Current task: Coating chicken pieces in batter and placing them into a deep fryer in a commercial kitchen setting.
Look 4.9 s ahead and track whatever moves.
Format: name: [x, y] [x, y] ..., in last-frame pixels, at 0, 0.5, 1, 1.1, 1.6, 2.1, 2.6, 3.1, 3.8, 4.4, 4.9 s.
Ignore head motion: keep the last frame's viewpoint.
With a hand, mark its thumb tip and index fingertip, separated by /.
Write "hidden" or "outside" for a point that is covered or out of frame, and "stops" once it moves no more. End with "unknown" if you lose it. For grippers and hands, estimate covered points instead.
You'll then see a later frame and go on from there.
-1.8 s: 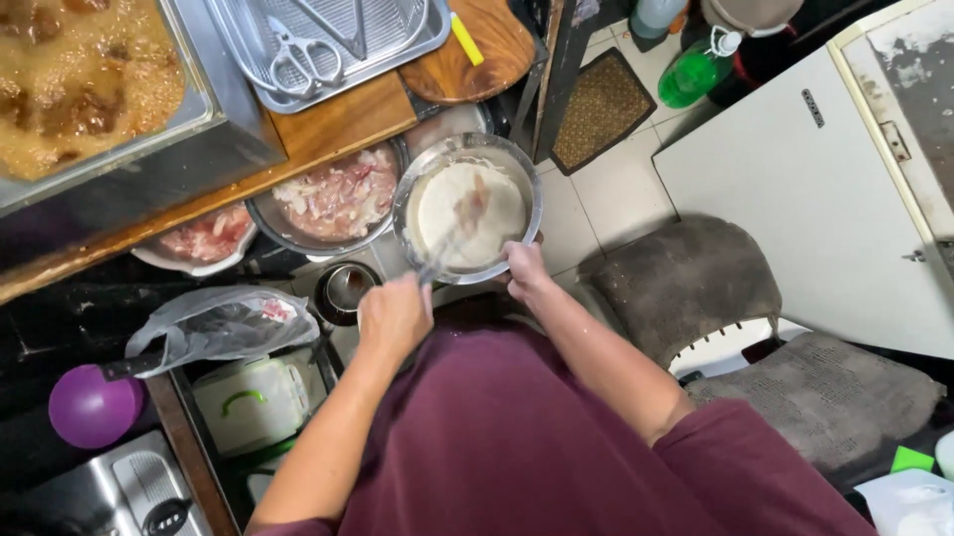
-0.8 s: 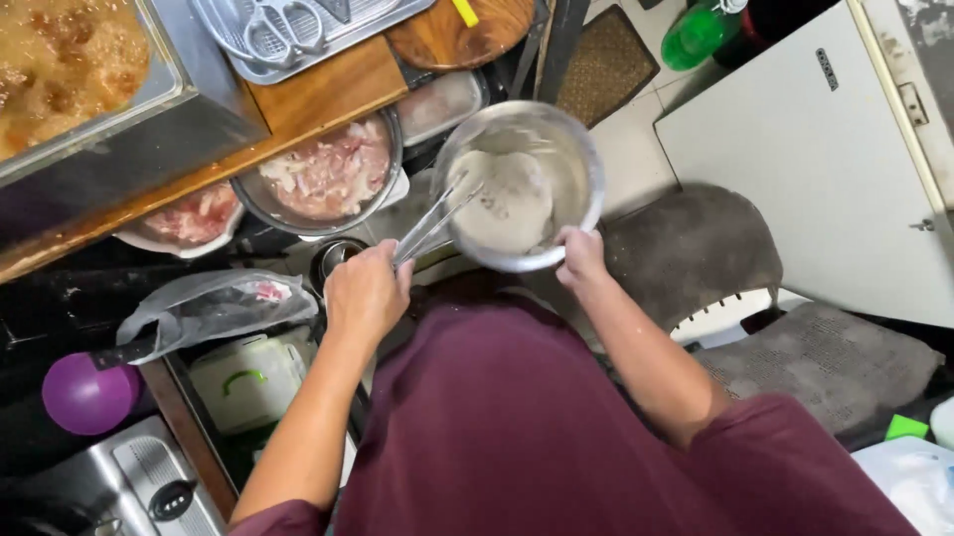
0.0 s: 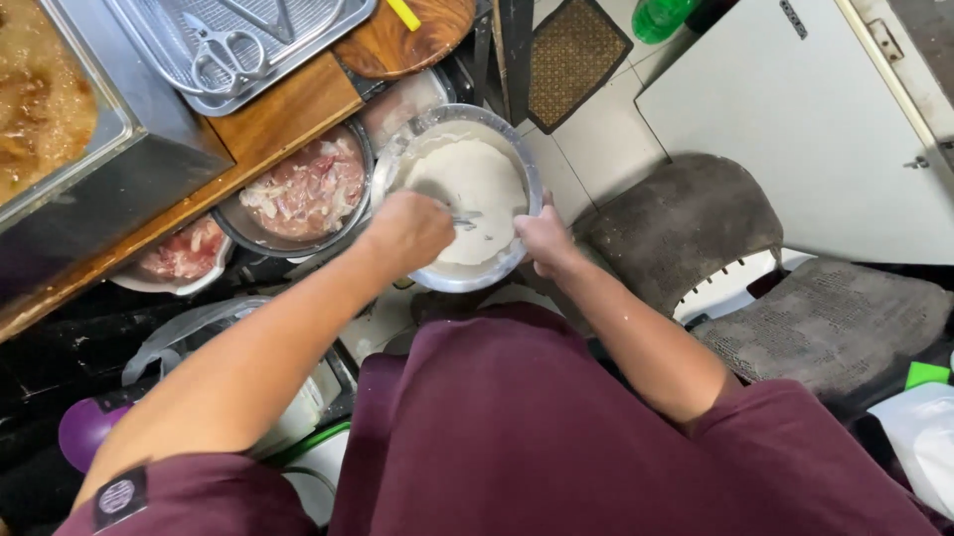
steel mixing bowl of flour: [456, 198] [469, 175] [464, 179] [463, 177] [467, 174] [488, 163] [487, 183] [479, 184] [473, 186] [467, 183] [493, 164]
flour-covered metal tongs: [456, 220] [423, 200] [445, 215] [449, 210] [425, 180] [442, 224] [440, 223] [463, 235] [452, 207] [451, 216] [440, 241]
chicken piece: hidden hidden [483, 179] [483, 178] [479, 149] hidden hidden hidden [480, 168] [486, 189] hidden
left hand: [431, 231]/[430, 240] [405, 234]/[399, 241] [409, 258]/[405, 243] [414, 249]/[411, 236] [393, 221]/[381, 223] [402, 265]/[393, 259] [411, 257]/[399, 277] [454, 252]/[468, 267] [437, 257]/[427, 257] [432, 254]/[419, 257] [421, 279]/[403, 280]
right hand: [513, 229]/[538, 188] [517, 219]/[536, 202] [514, 221]/[538, 188] [510, 222]/[535, 185] [514, 218]/[533, 194] [522, 217]/[538, 207] [521, 239]/[535, 228] [518, 235]/[560, 198] [514, 237]/[551, 190] [512, 232]/[553, 190] [524, 218]/[542, 210]

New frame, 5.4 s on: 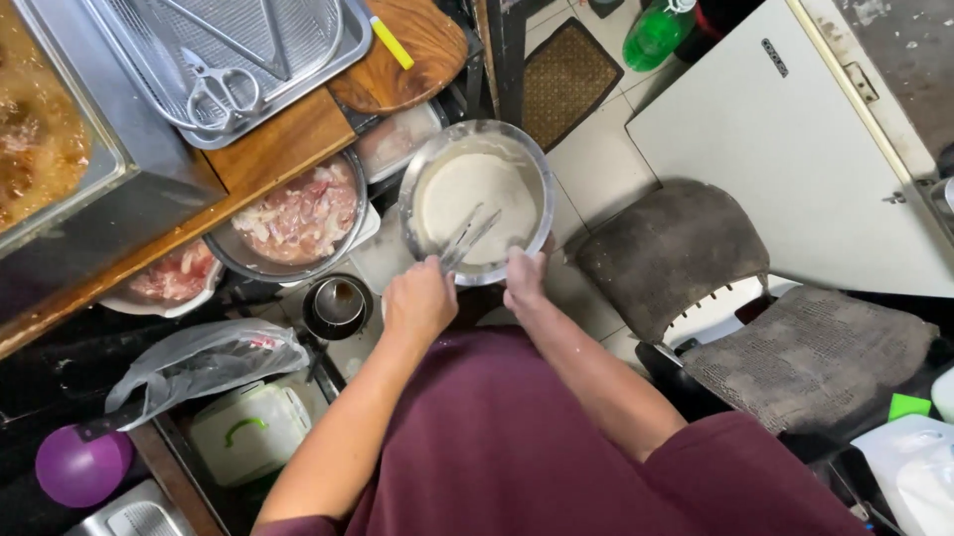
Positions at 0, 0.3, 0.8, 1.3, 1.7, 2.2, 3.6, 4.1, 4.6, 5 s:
steel mixing bowl of flour: [475, 203] [475, 205] [467, 206] [471, 200] [518, 190] [482, 207] [473, 201] [471, 200] [463, 205] [472, 206]
flour-covered metal tongs: [467, 238] [442, 233] [444, 233] [453, 262] [440, 239] [455, 246] [432, 260] [436, 240] [456, 231] [463, 240]
left hand: [453, 280]/[436, 280] [432, 264]/[421, 272] [432, 258]/[422, 259] [425, 290]/[419, 283] [422, 283]/[409, 284] [440, 265]/[454, 283] [415, 300]/[398, 304] [422, 285]/[406, 291] [438, 267]/[429, 263] [441, 269]/[437, 264]
right hand: [504, 253]/[529, 243] [507, 256]/[548, 227] [501, 258]/[540, 220] [508, 251]/[534, 231] [536, 248]/[553, 242] [514, 257]/[556, 218] [512, 255]/[546, 223] [506, 253]/[544, 214] [496, 254]/[534, 210] [503, 255]/[541, 216]

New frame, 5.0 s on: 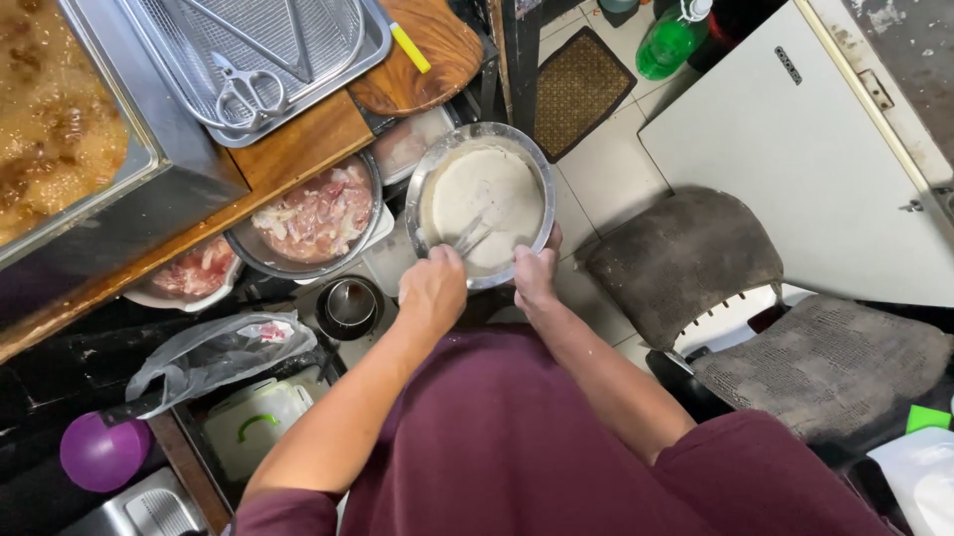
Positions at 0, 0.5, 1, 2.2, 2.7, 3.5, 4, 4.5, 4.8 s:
steel mixing bowl of flour: [480, 205] [488, 201] [486, 201] [484, 211] [481, 207] [522, 186] [513, 225] [506, 272] [502, 276]
flour-covered metal tongs: [471, 238] [443, 223] [427, 234] [469, 247] [460, 242] [430, 226] [454, 238] [468, 267] [485, 270]
chicken piece: [489, 217] [492, 187] [489, 203] [488, 221] [493, 214] hidden hidden hidden hidden
left hand: [449, 267]/[445, 262] [418, 262]/[411, 261] [407, 264]/[396, 267] [446, 283]/[432, 282] [439, 275]/[428, 275] [402, 260]/[390, 268] [427, 269]/[417, 258] [440, 295]/[428, 289] [454, 299]/[439, 298]
right hand: [510, 254]/[548, 217] [521, 252]/[559, 220] [522, 252]/[557, 219] [525, 254]/[556, 224] [520, 253]/[553, 217] [535, 248]/[554, 243] [550, 270]/[559, 261] [548, 318]/[559, 312] [543, 317]/[546, 321]

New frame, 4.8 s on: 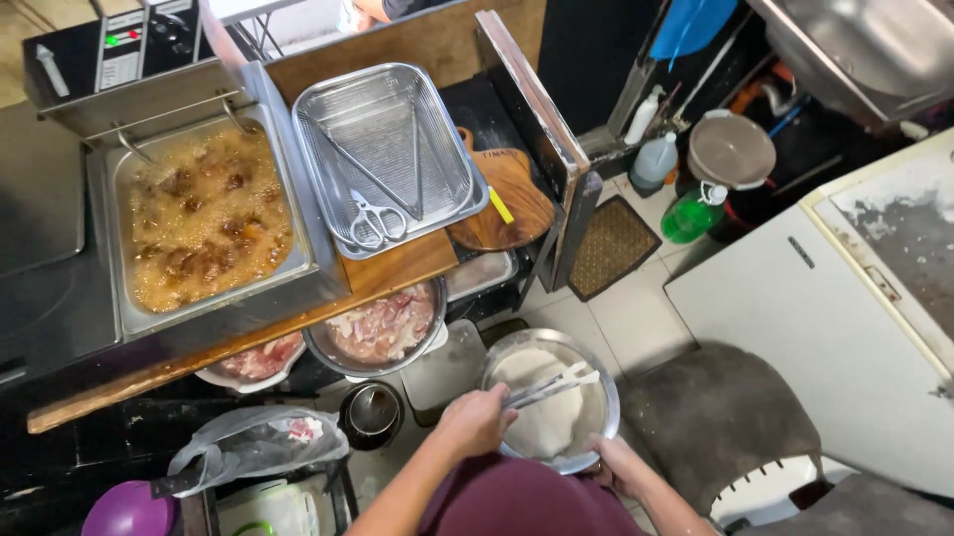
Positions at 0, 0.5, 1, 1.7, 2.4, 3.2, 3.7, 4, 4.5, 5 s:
steel mixing bowl of flour: [549, 399] [547, 409] [547, 423] [546, 400] [570, 391] [565, 389] [552, 395] [546, 388] [524, 395] [517, 344]
flour-covered metal tongs: [546, 389] [531, 395] [507, 429] [512, 400] [559, 394] [554, 392] [525, 403] [494, 409] [484, 385] [457, 386]
left hand: [514, 413]/[499, 410] [497, 425]/[486, 419] [473, 452]/[466, 440] [483, 428]/[474, 419] [542, 422]/[525, 420] [538, 428]/[522, 429] [510, 435]/[495, 428] [477, 438]/[459, 439] [442, 411]/[437, 397] [407, 385]/[405, 394]
right hand: [586, 448]/[589, 452] [576, 464]/[575, 479] [564, 485]/[559, 494] [572, 456]/[567, 474] [604, 439]/[599, 437] [605, 435]/[596, 428] [594, 436]/[596, 428] [571, 454]/[572, 429] [560, 454]/[565, 439] [554, 410]/[564, 395]

